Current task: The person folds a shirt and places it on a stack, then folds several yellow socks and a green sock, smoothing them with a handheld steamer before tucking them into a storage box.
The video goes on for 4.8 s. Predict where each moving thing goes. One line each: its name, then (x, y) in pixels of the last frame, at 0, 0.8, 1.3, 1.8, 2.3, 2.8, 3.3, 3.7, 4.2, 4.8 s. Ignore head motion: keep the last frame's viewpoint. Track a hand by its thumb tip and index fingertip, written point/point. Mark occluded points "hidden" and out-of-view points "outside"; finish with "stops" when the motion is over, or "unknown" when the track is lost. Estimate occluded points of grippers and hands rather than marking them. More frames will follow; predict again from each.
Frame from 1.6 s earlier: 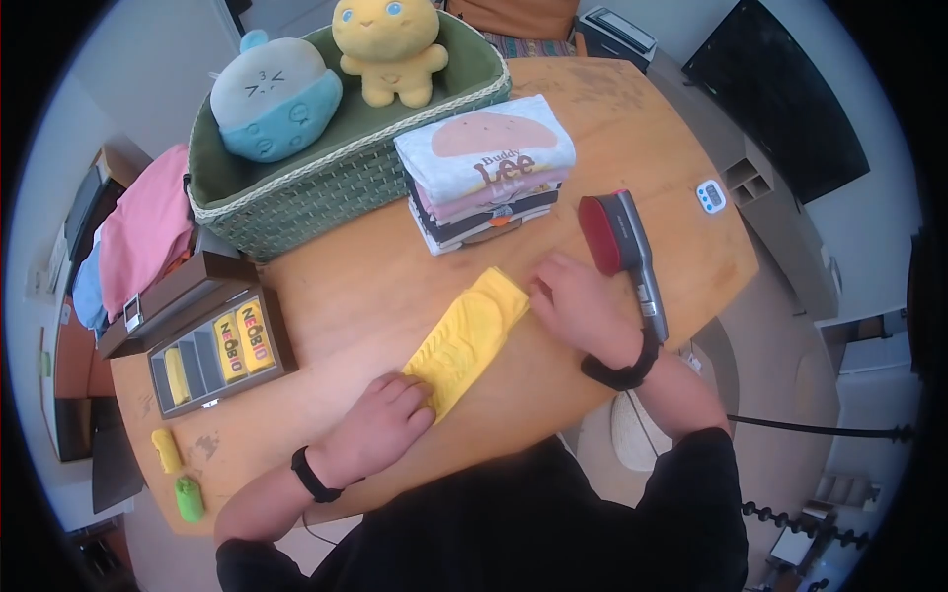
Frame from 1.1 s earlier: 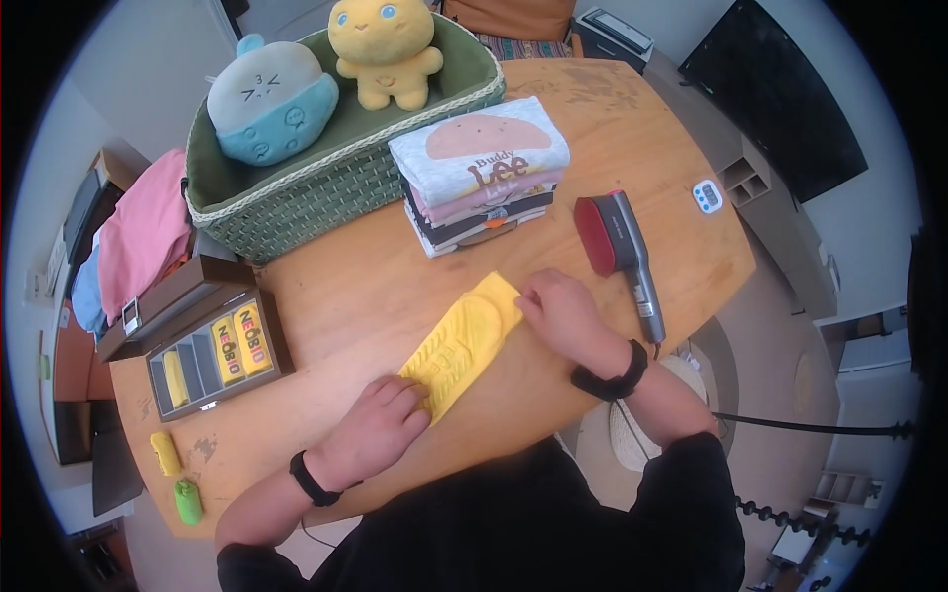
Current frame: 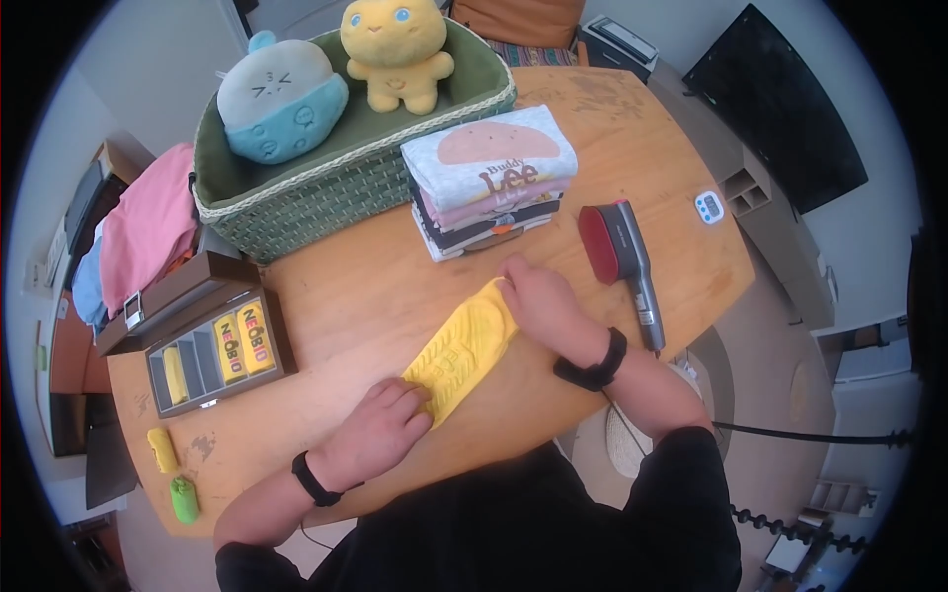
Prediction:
yellow NEOBIO socks: (461, 351) (459, 357) (476, 343) (481, 339) (481, 342) (483, 340) (490, 337) (479, 340) (462, 368) (455, 373)
left hand: (418, 431)/(422, 420) (410, 423)/(420, 412) (457, 360)/(467, 342) (462, 349)/(475, 332) (468, 335)/(480, 326) (470, 355)/(486, 347) (468, 340)/(470, 333) (462, 390)/(456, 379) (438, 389)/(426, 371) (431, 373)/(423, 367)
right hand: (500, 284)/(508, 275) (489, 352)/(483, 346) (490, 346)/(483, 336) (499, 323)/(491, 314) (500, 323)/(492, 313) (501, 324)/(491, 316) (511, 305)/(499, 287) (518, 325)/(499, 294) (510, 414)/(480, 392) (504, 400)/(475, 395)

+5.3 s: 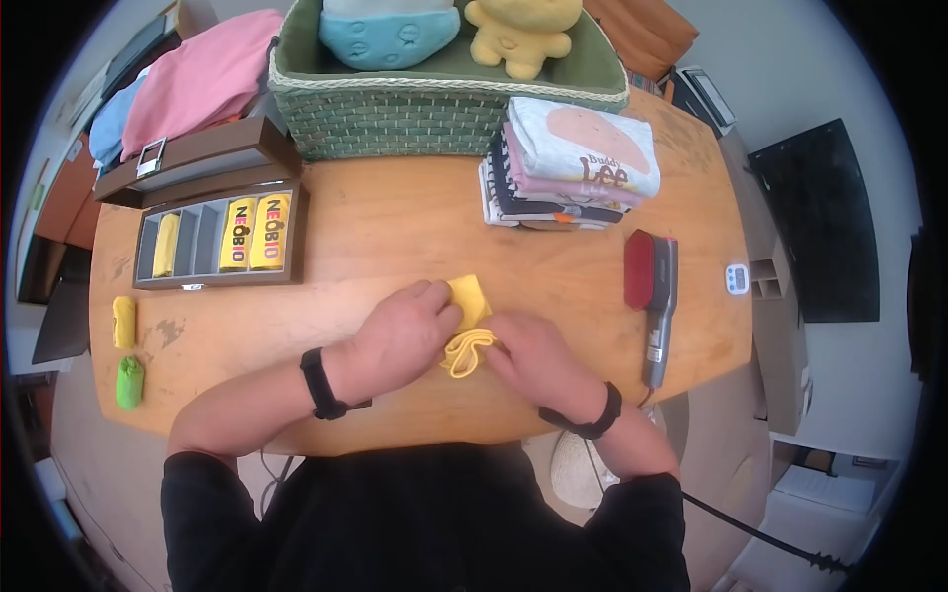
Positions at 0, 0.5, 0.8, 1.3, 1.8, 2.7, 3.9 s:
yellow NEOBIO socks: (467, 330) (463, 327) (463, 327) (454, 319) (466, 321) (456, 307) (461, 305)
left hand: (442, 338)/(445, 326) (442, 335)/(443, 320) (444, 319)/(439, 313) (432, 293)/(429, 293) (446, 326)/(448, 320) (440, 368)/(456, 354) (438, 374)/(463, 338)
right hand: (485, 349)/(488, 337) (479, 346)/(483, 329) (481, 349)/(480, 332) (473, 328)/(477, 317) (471, 319)/(482, 301) (477, 322)/(478, 309) (482, 318)/(480, 304)

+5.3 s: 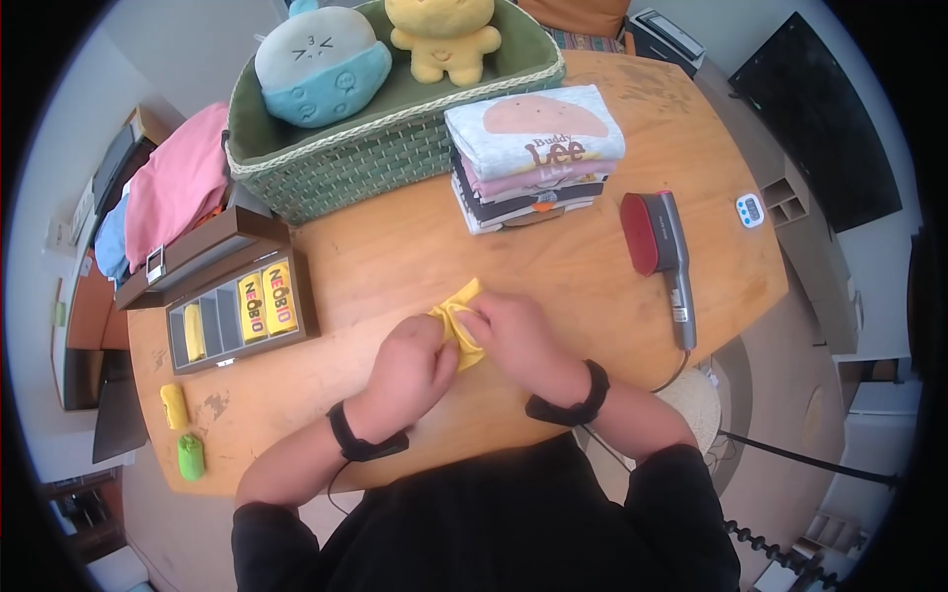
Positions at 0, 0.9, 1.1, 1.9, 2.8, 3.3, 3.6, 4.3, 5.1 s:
yellow NEOBIO socks: (459, 321) (474, 332) (471, 333) (471, 325) (472, 320) (453, 316) (469, 311) stops
left hand: (449, 348)/(439, 342) (456, 328)/(468, 312) (458, 333)/(469, 321) (457, 336)/(456, 326) (483, 391)/(478, 339) (482, 396)/(478, 361) (486, 403)/(479, 365) (483, 386)/(479, 355) (483, 385)/(493, 346)
right hand: (461, 312)/(473, 318) (479, 302)/(487, 304) (473, 304)/(484, 305) (481, 319)/(476, 316) (495, 320)/(491, 320) (462, 308)/(465, 307) (455, 343)/(455, 335) (460, 347)/(464, 337) (426, 346)/(431, 341)

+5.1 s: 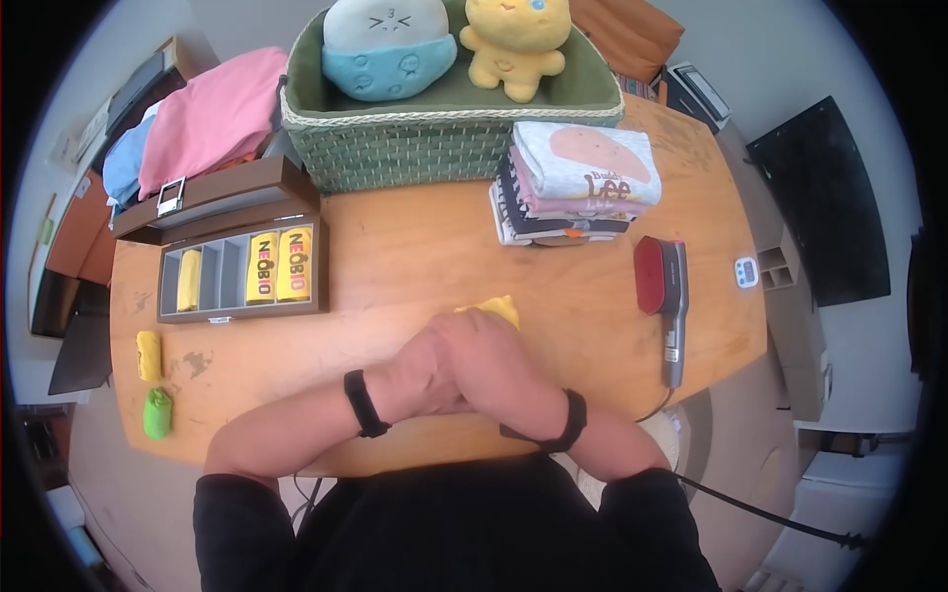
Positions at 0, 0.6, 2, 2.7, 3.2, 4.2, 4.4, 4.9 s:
yellow NEOBIO socks: (493, 311) (496, 323) (485, 328) (467, 339) (444, 343) (456, 321) (455, 334) (455, 320)
left hand: (487, 390)/(503, 354) (467, 385)/(489, 352) (472, 362)/(476, 357) (447, 365)/(438, 359) (417, 338)/(412, 328) (435, 338)/(431, 309) (438, 364)/(439, 344) (436, 320)/(425, 311)
right hand: (445, 342)/(451, 338) (493, 361)/(506, 363) (459, 382)/(466, 384) (495, 364)/(483, 348) (478, 351)/(450, 334) (476, 329)/(461, 305) (482, 349)/(467, 333) (467, 322)/(464, 301)

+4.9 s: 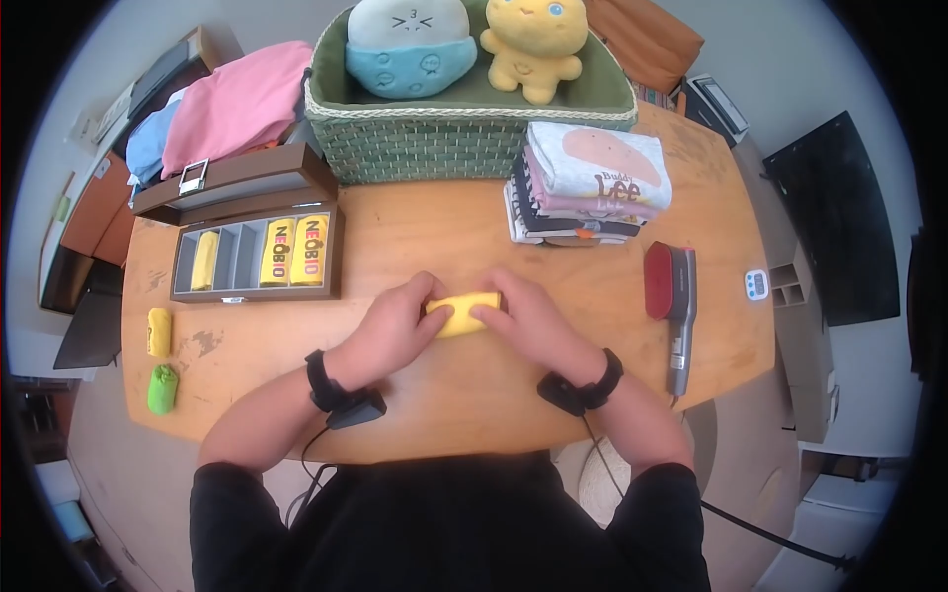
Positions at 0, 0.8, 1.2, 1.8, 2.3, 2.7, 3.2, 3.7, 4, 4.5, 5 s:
yellow NEOBIO socks: (464, 312) (436, 309) (274, 282) (228, 265) (225, 260) (231, 268) (228, 277) (232, 280) (229, 281) (230, 252) (230, 257)
left hand: (445, 311)/(435, 301) (431, 327)/(423, 297) (285, 298)/(286, 279) (225, 281)/(218, 262) (225, 267)/(227, 245) (236, 280)/(225, 258) (231, 283)/(226, 263) (226, 277)/(238, 272) (219, 276)/(231, 277) (217, 266)/(220, 262) (241, 288)/(227, 270)
right hand: (475, 315)/(473, 295) (461, 315)/(442, 285) (284, 260)/(277, 238) (249, 260)/(239, 234) (242, 279)/(251, 249) (242, 261)/(236, 241) (240, 272)/(238, 254) (237, 270)/(246, 264) (234, 249)/(244, 248) (227, 233)/(236, 224) (232, 245)/(241, 233)

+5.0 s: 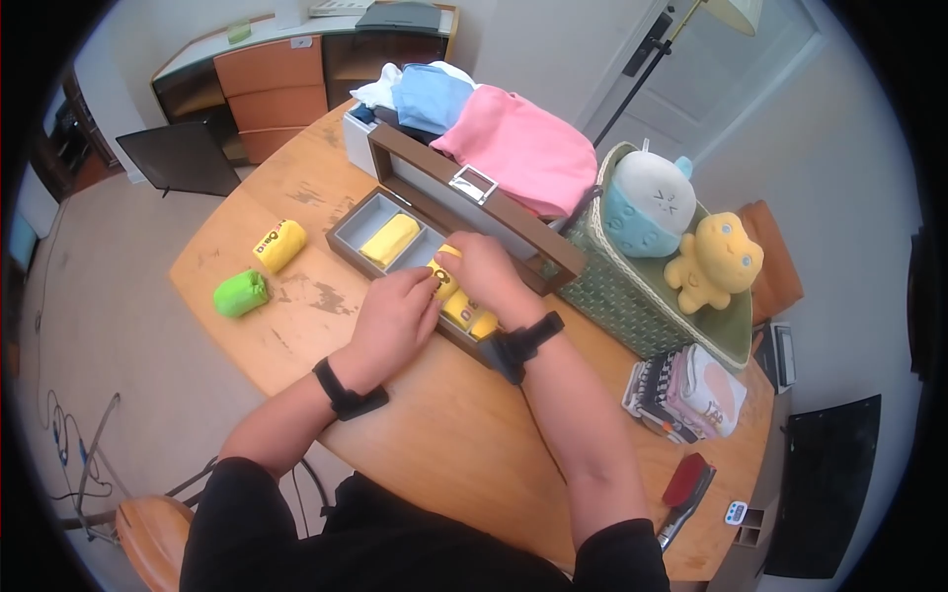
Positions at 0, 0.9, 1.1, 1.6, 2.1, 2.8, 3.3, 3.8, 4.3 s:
yellow NEOBIO socks: (443, 271) (443, 271) (444, 271) (457, 263) stops
left hand: (435, 305)/(437, 281) (451, 331)/(450, 283) (452, 331)/(452, 283) (462, 315)/(464, 266) (467, 333)/(463, 270) (454, 352)/(458, 287) (472, 335)/(469, 268) (476, 357)/(486, 288) (471, 364)/(491, 297)
right hand: (439, 256)/(448, 251) (466, 267)/(469, 265) (471, 273)/(468, 270) (477, 283)/(471, 274) (501, 340)/(493, 323) (503, 380)/(505, 350) (511, 381)/(509, 351) (503, 382)/(510, 336) (474, 383)/(501, 314)

